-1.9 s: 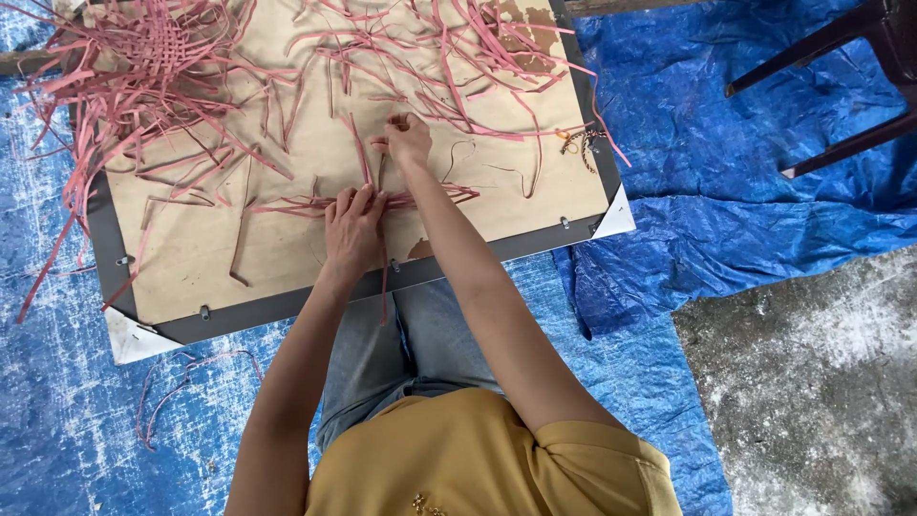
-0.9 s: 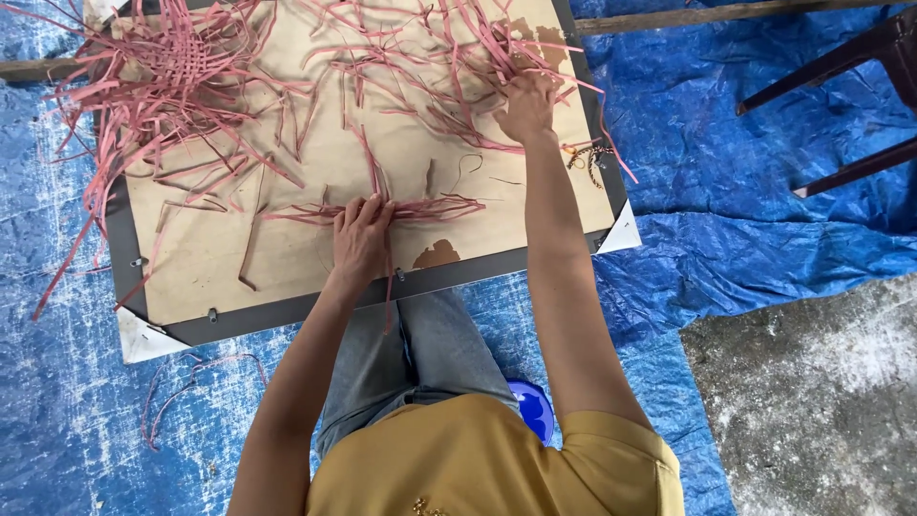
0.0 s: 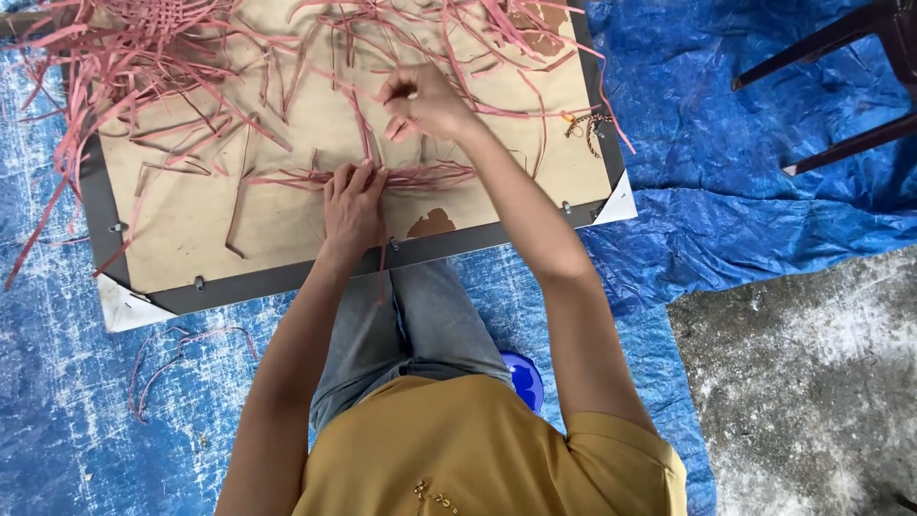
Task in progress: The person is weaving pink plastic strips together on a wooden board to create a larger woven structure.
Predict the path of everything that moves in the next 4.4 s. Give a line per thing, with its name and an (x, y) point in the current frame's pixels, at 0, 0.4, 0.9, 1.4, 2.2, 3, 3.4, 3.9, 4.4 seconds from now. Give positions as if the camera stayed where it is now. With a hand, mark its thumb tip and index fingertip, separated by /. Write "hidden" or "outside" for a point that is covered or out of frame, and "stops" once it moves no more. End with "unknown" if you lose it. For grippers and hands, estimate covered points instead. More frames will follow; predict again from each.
pink plastic strip: hidden hidden (398, 35) (382, 28) (408, 64) (369, 130) (362, 140) (360, 141) (359, 149)
right hand: (385, 108)/(383, 106) (482, 38)/(464, 26) (412, 71)/(404, 51) (399, 54)/(387, 58) (421, 44)/(434, 52) (376, 129)/(373, 131) (357, 119)/(357, 121) (368, 105)/(362, 122) (360, 116)/(357, 125)

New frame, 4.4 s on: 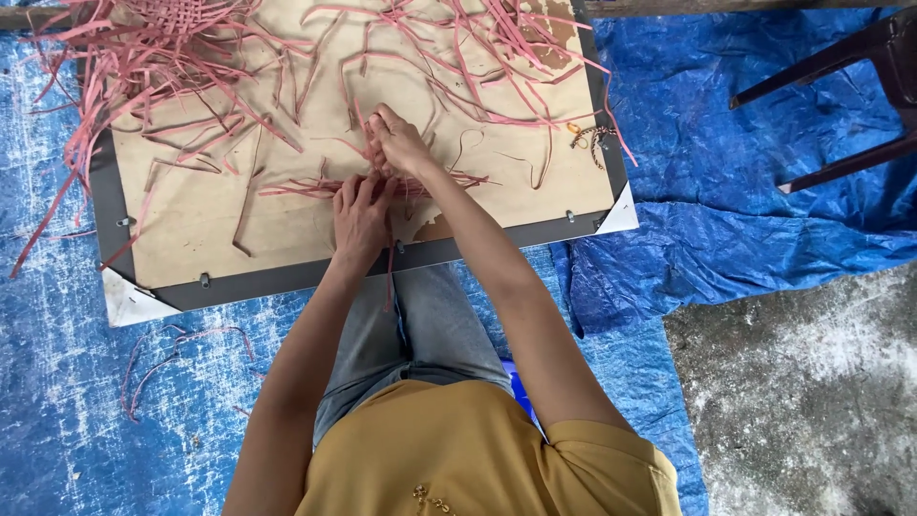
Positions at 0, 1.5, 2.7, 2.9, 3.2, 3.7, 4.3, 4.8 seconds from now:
left hand: (387, 201)/(393, 181) (389, 197)/(386, 170) (386, 198)/(392, 176) (386, 196)/(386, 174) (389, 200)/(383, 179) stops
right hand: (372, 120)/(368, 129) (362, 172)/(365, 177) (351, 169)/(350, 173) (358, 168)/(353, 170) (388, 155)/(385, 156) (385, 168)/(392, 170) (393, 177)/(397, 186) (399, 178)/(392, 182)

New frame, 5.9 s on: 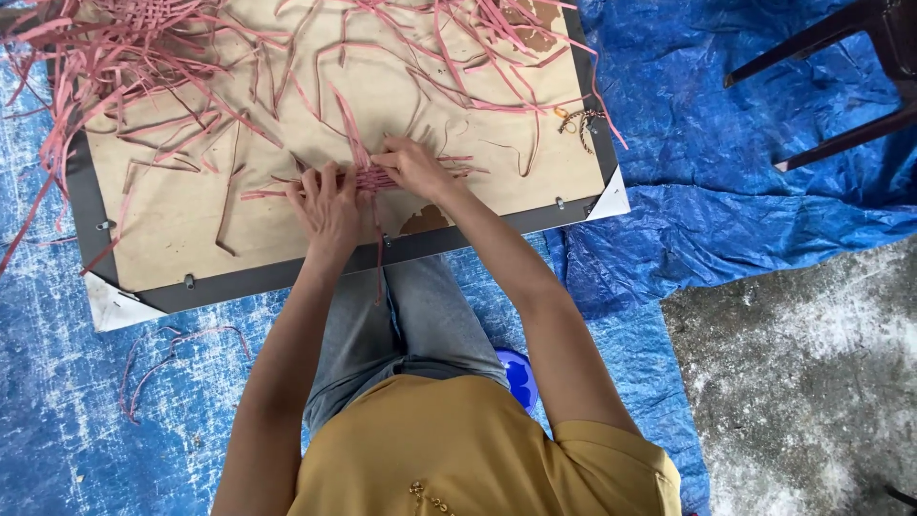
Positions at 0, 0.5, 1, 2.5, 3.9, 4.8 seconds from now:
right hand: (381, 163)/(370, 167) (379, 171)/(367, 167) (376, 165)/(373, 174) (376, 189)/(370, 174) stops

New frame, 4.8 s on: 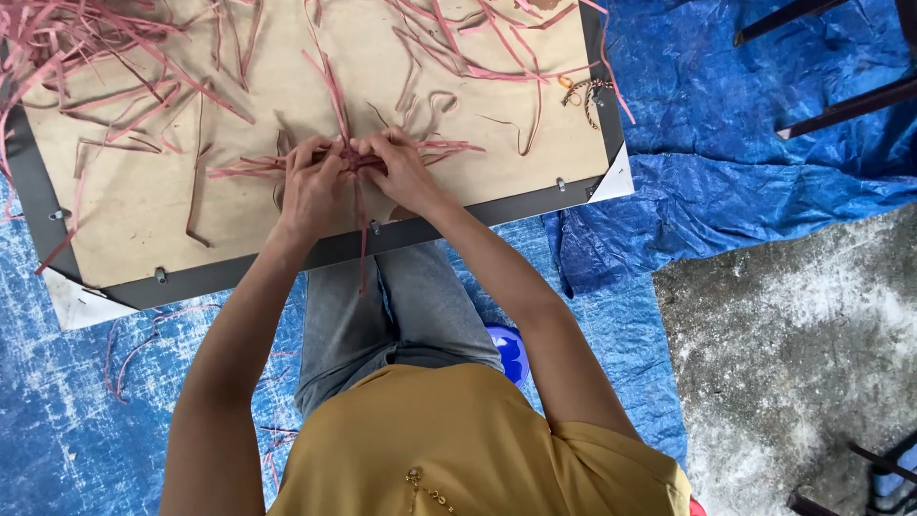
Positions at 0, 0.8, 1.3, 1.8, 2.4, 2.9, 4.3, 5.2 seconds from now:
pink plastic strip: hidden hidden (412, 74) (412, 74) (412, 74) (454, 64) (436, 17) (332, 104)
left hand: (357, 171)/(342, 170) (359, 169)/(352, 152) (351, 163)/(356, 145) (349, 162)/(352, 147) (349, 164)/(358, 146) stops
right hand: (357, 169)/(359, 152) (355, 168)/(340, 148) (367, 168)/(340, 129) (350, 135)/(342, 118) (398, 120)/(381, 105) (459, 74)/(463, 69) (422, 5)/(403, 2) (338, 103)/(331, 105)

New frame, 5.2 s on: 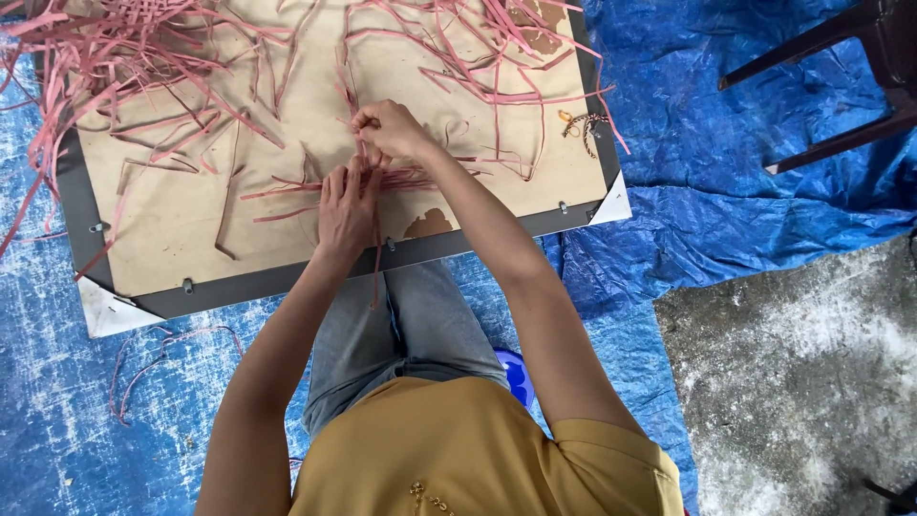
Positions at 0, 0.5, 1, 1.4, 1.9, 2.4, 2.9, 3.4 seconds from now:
pink plastic strip: (361, 135) (360, 137) (351, 153) (350, 147) (380, 148) (375, 143) (379, 140) (388, 141)
right hand: (363, 135)/(357, 137) (361, 136)/(353, 133) (346, 155)/(340, 149) (355, 150)/(340, 147) (390, 138)/(388, 142) (378, 145)/(381, 160) (388, 136)/(387, 135) (423, 124)/(411, 132)

